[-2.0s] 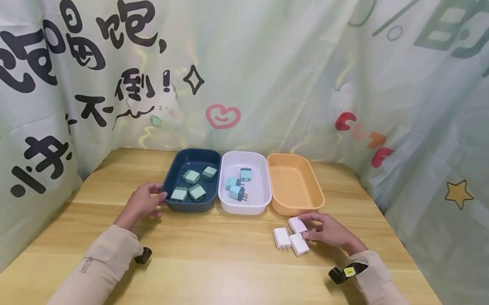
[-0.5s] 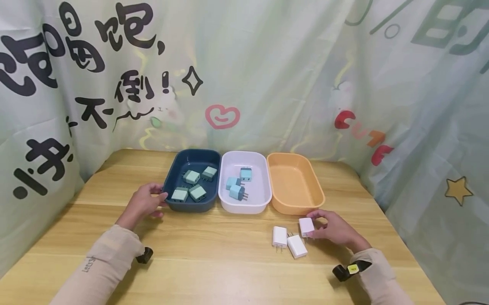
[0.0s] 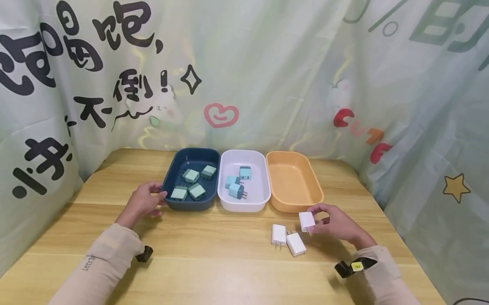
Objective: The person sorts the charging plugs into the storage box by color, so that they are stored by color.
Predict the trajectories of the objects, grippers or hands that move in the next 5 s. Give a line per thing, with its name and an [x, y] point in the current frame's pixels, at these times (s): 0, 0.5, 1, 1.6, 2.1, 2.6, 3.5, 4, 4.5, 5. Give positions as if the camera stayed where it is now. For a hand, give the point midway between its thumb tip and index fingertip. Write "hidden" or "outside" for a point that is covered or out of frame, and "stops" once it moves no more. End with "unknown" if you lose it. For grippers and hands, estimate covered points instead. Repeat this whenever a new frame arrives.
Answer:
white charging plug: [307, 220] [305, 209] [299, 198] [293, 185] [288, 178] [285, 171] [280, 172] [277, 179] stops
right hand: [313, 224] [311, 212] [306, 200] [300, 188] [296, 179] [292, 173] [288, 174] [292, 175] [299, 179] [302, 190]

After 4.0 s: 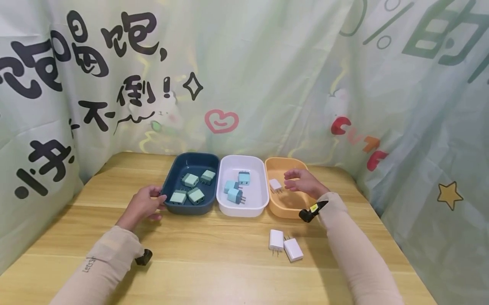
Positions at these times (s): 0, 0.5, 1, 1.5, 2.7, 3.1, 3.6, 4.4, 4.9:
white charging plug: [293, 249] [293, 249] [293, 249] [293, 249] [293, 248] [295, 243] [295, 236] [293, 225] [294, 214]
right hand: [290, 180] [297, 184] [300, 194] [301, 229] [301, 252] [302, 246] [302, 240] [300, 229] [301, 217]

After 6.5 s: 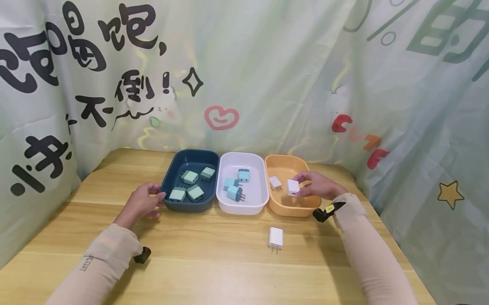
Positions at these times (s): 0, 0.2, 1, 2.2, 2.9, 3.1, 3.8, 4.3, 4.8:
white charging plug: [276, 238] [276, 238] [276, 238] [276, 238] [276, 238] [276, 238] [276, 238] [276, 231] [280, 221]
right hand: [300, 190] [299, 189] [298, 184] [302, 180] [294, 214] [290, 224] [281, 243] [281, 238] [284, 226]

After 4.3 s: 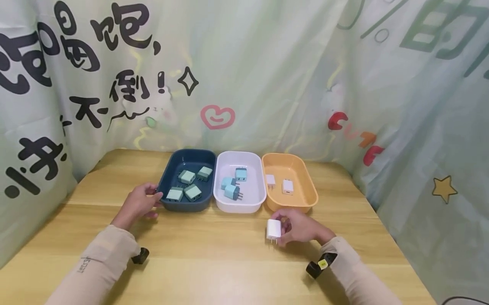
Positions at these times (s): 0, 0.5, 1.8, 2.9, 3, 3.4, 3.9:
white charging plug: [274, 229] [277, 219] [280, 189] [279, 174] [279, 173] stops
right hand: [279, 236] [282, 224] [286, 191] [285, 177] [285, 177] stops

